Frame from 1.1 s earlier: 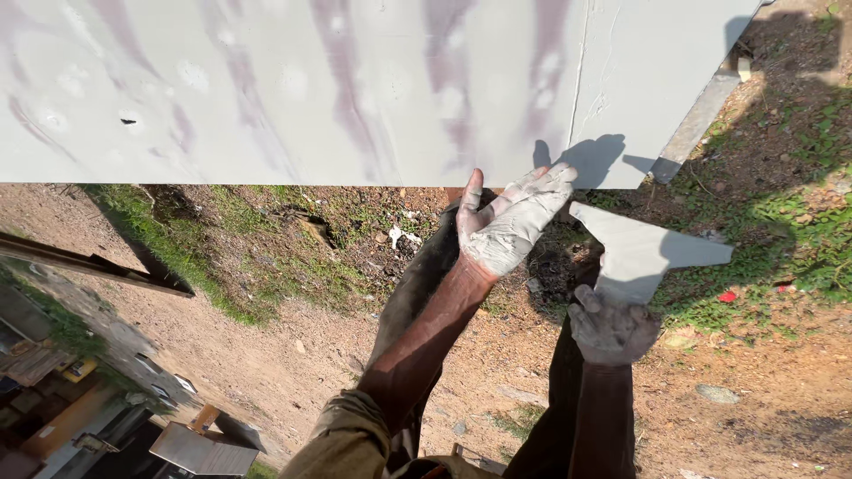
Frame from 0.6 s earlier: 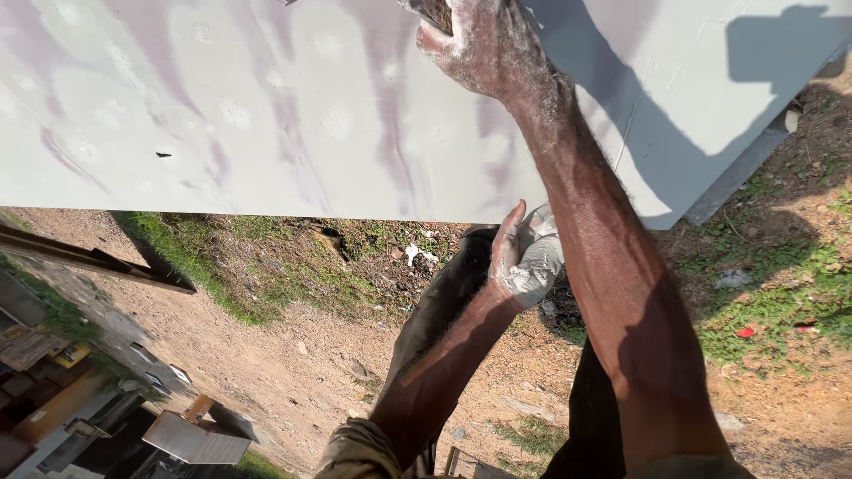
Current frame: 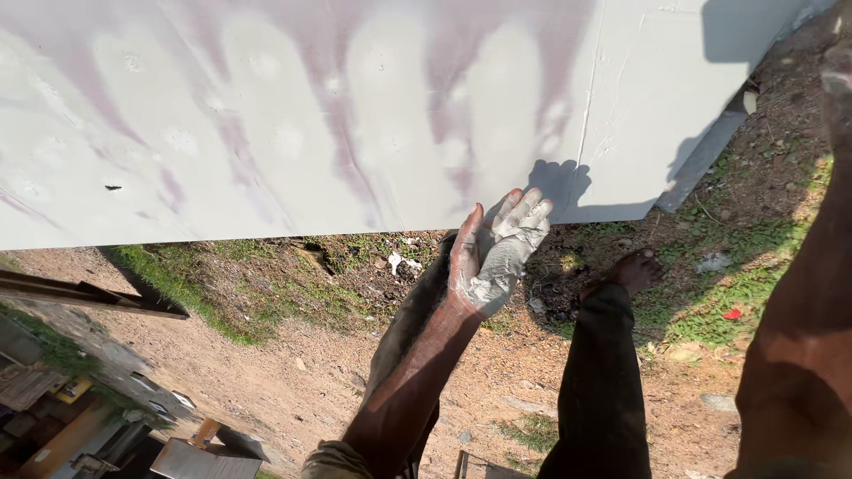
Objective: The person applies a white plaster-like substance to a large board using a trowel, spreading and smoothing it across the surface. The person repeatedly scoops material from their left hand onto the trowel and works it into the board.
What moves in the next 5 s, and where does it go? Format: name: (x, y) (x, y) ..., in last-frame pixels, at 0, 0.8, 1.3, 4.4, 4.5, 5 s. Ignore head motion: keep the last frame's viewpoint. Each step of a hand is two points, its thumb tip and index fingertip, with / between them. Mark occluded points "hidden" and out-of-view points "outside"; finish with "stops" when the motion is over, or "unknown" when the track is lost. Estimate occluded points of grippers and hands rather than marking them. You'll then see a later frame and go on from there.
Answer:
metal putty trowel: (500, 65) (688, 127) (615, 39) (703, 94) (664, 111) (630, 277)
lump of white plaster: (507, 255) (519, 262) (508, 262) (520, 263) (517, 263) (513, 276)
left hand: (474, 204)/(518, 191) (489, 206)/(537, 201) (480, 206)/(524, 200) (491, 214)/(542, 210) (487, 215)/(539, 211) (501, 247)/(531, 235)
right hand: (706, 86)/(731, 54) (652, 177)/(685, 129) (591, 47)/(637, 30) (672, 131)/(712, 74) (650, 165)/(685, 113) (599, 337)/(617, 298)

